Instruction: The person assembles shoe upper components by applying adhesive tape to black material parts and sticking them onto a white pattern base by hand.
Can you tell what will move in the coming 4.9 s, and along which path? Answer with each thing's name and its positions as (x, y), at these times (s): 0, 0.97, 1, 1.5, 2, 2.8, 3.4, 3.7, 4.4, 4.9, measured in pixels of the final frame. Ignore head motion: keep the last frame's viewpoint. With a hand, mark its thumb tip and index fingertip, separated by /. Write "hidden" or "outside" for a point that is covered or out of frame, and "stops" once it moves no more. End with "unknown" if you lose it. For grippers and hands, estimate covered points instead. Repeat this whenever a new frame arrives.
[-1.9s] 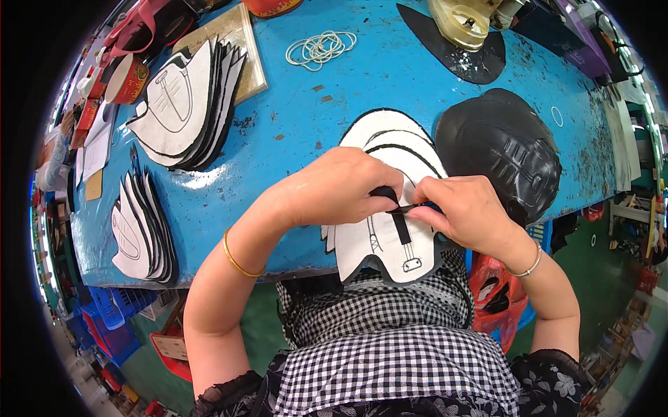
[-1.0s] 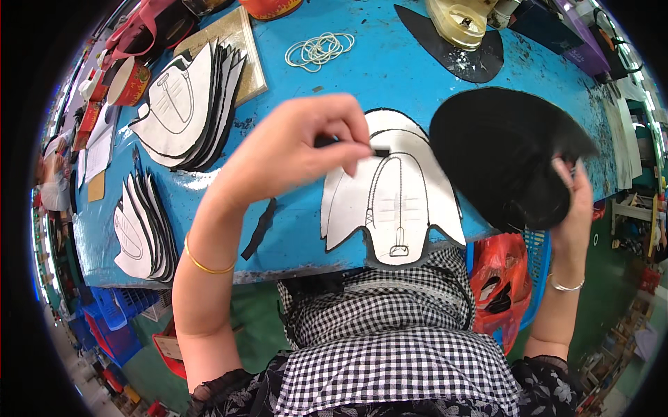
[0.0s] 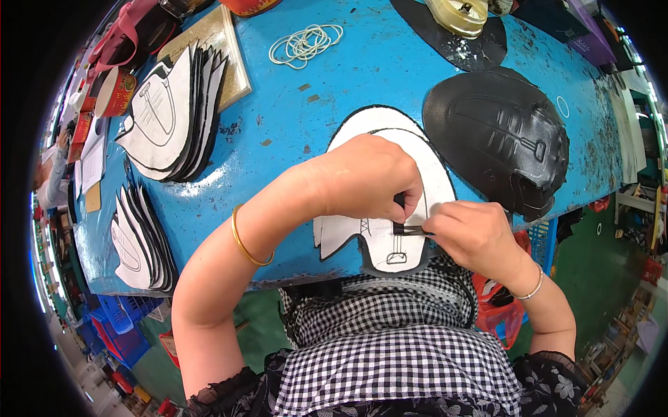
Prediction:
blue thread snips: (420, 230) (429, 195) (427, 196) (392, 217) (368, 236) (355, 238) (601, 159) (436, 205) (423, 209) (413, 182)
black tape strip: (400, 203) (395, 183) (395, 182) (390, 165) (287, 109) (285, 136) (377, 182) (385, 183) (379, 163) (380, 160)
black and white shoe upper: (395, 203) (395, 203) (395, 203) (395, 203) (389, 194) (391, 189) (494, 141) stops
left hand: (394, 215)/(396, 208) (388, 188)/(384, 180) (388, 187)/(384, 180) (391, 180)/(395, 172) (317, 106)/(315, 107) (317, 142)/(313, 141) (377, 201)/(378, 196) (381, 197)/(382, 193) (377, 173)/(375, 162) (377, 168)/(375, 161)
right hand: (436, 234)/(441, 228) (433, 209)/(444, 193) (429, 207)/(441, 191) (406, 237)/(412, 216) (388, 240)/(398, 215) (391, 226)/(396, 220) (585, 171)/(579, 146) (449, 211)/(452, 198) (429, 210)/(428, 200) (423, 194)/(425, 182)

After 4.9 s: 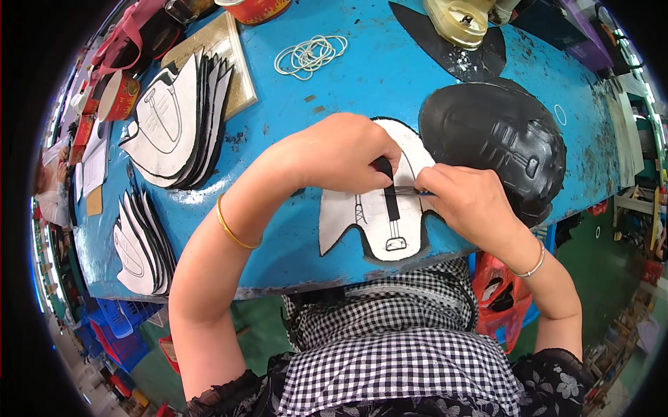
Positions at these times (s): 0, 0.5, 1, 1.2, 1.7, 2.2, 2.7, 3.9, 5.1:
blue thread snips: (415, 192) (416, 181) (378, 209) (376, 231) (393, 242) (393, 224) (394, 206) (415, 166) (524, 203)
black tape strip: (384, 170) (379, 167) (378, 157) (350, 153) (289, 209) (285, 221) (314, 232) (316, 230) (238, 203)
black and white shoe upper: (388, 191) (388, 191) (388, 191) (387, 193) (386, 192) (384, 192) (384, 192) (384, 192) (462, 139)
left hand: (381, 178)/(379, 171) (378, 178)/(381, 169) (384, 174)/(386, 162) (364, 168)/(364, 157) (310, 216)/(305, 207) (357, 254)/(355, 250) (385, 257)/(385, 253) (382, 245)/(385, 239) (285, 125)/(285, 78)
right hand: (425, 203)/(427, 192) (411, 193)/(427, 176) (409, 225)/(408, 214) (403, 236)/(407, 227) (422, 243)/(417, 232) (422, 193)/(426, 180) (404, 214)/(400, 193) (405, 172)/(413, 163) (533, 177)/(532, 168)

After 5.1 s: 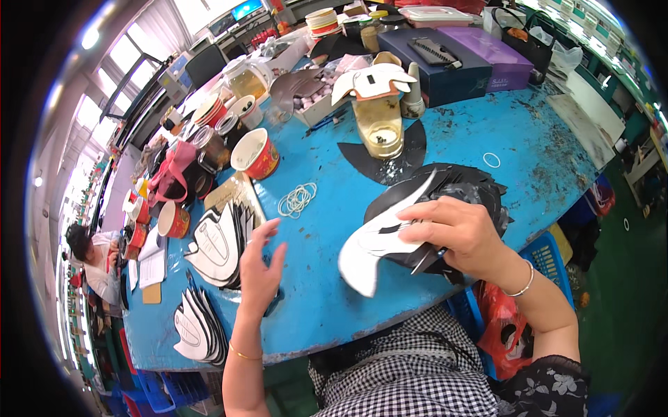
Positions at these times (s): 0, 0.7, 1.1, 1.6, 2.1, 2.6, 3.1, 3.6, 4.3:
blue thread snips: (434, 256) (475, 251) (488, 219) (500, 186) (500, 196) stops
black and white shoe upper: (386, 231) (421, 228) (421, 243) (371, 258) (356, 287) (365, 321) (380, 331) (382, 350) (384, 354)
thick stack of black and white shoe uppers: (444, 203) (435, 223) (430, 237) (383, 264) (347, 259) (357, 286) (375, 322) (369, 321) (377, 334)
left hand: (286, 249)/(280, 223) (421, 219)/(408, 205) (425, 227)/(419, 205) (358, 263)/(363, 241) (336, 304)/(318, 262) (345, 331)/(337, 290) (324, 366)/(348, 329) (295, 361)/(328, 307) (288, 352)/(334, 317)
right hand: (433, 236)/(413, 233) (468, 243)/(457, 226) (462, 244)/(455, 232) (504, 190)/(509, 169) (383, 282)/(386, 255) (387, 316)/(388, 256) (439, 311)/(406, 291) (430, 330)/(401, 291) (434, 344)/(412, 324)

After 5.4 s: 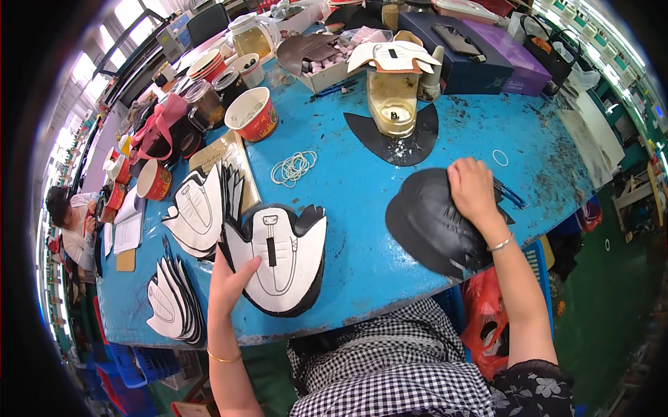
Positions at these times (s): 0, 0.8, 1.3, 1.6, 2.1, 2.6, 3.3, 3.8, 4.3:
stack of black shoe uppers: (440, 221) (414, 274) (387, 293) (363, 316) (362, 315) (363, 324) (374, 335) (371, 323) (359, 325)
left hand: (256, 260)/(237, 229) (403, 281)/(404, 257) (340, 322)/(362, 282) (296, 339)/(333, 300) (293, 327)/(334, 270) (286, 331)/(327, 292) (326, 336)/(349, 303) (358, 349)/(354, 307) (347, 347)/(340, 313)
right hand: (453, 170)/(459, 172) (480, 212)/(465, 212) (465, 309)/(431, 259) (425, 334)/(401, 295) (415, 334)/(416, 321) (418, 340)/(415, 320) (442, 344)/(419, 276) (428, 309)/(408, 274) (401, 308)/(398, 277)

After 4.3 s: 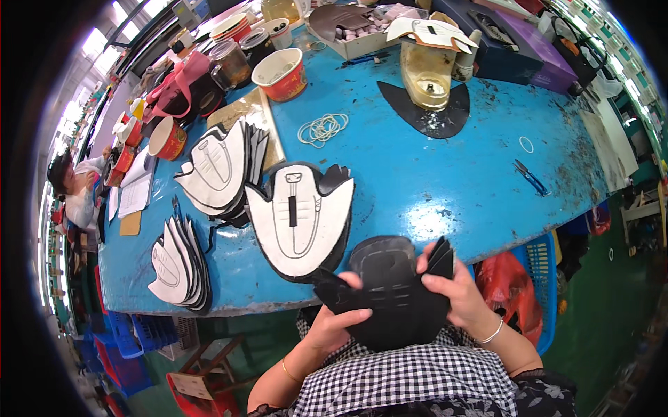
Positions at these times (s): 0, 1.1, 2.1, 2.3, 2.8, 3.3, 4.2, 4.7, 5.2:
black and white shoe upper: (296, 216) (308, 227) (359, 298) (356, 302) (378, 303) (428, 211) (421, 214) stops
thick stack of black and white shoe uppers: (300, 221) (304, 222) (359, 294) (356, 295) (380, 295) (426, 214) (420, 217) stops
stack of black shoe uppers: (388, 293) (414, 216) (414, 216) (414, 216) (414, 216) (414, 216) hidden hidden hidden
white rubber band: hidden hidden hidden hidden hidden hidden (319, 131) (308, 122) (414, 224)
left hand: (369, 318)/(364, 281) (295, 252)/(286, 216) (300, 329)/(330, 275) (292, 320)/(322, 275) (352, 323)/(336, 253) (410, 209)/(388, 178) (304, 138)/(301, 133) (301, 115)/(300, 110) (395, 213)/(405, 212)
right hand: (430, 279)/(428, 247) (347, 251)/(356, 199) (421, 285)/(401, 232) (425, 277)/(399, 228) (441, 282)/(434, 235) (475, 181)/(489, 152) (392, 261)/(387, 208) (393, 259)/(388, 209) (412, 243)/(411, 201)

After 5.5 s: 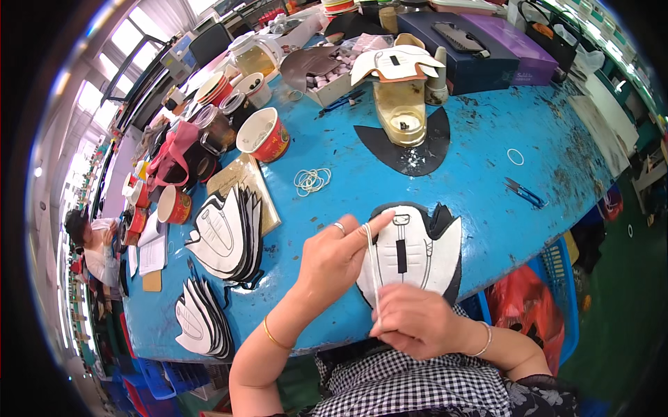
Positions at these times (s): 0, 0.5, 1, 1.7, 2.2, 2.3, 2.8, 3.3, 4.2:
black and white shoe upper: (407, 257) (407, 257) (401, 258) (408, 273) (426, 369) (419, 375) (461, 363) (552, 353) (526, 328)
thick stack of black and white shoe uppers: (409, 259) (409, 259) (405, 259) (412, 268) (428, 342) (420, 348) (470, 345) (558, 352) (528, 327)
white rubber band: (374, 269) (374, 247) (372, 245) (386, 264) (456, 352) (449, 365) (468, 377) (549, 361) (525, 334)
left hand: (365, 239)/(389, 213) (403, 226)/(379, 179) (406, 245)/(403, 223) (405, 281)/(411, 234) (408, 373)/(413, 327) (402, 382)/(407, 339) (460, 368)/(464, 320) (495, 351)/(509, 333) (494, 327)/(500, 315)
right hand: (389, 322)/(385, 318) (387, 289)/(381, 282) (379, 300)/(377, 286) (400, 313)/(391, 301) (500, 286)/(484, 288) (486, 315)/(472, 317) (487, 377)/(502, 321) (562, 365)/(576, 345) (543, 340)/(545, 325)

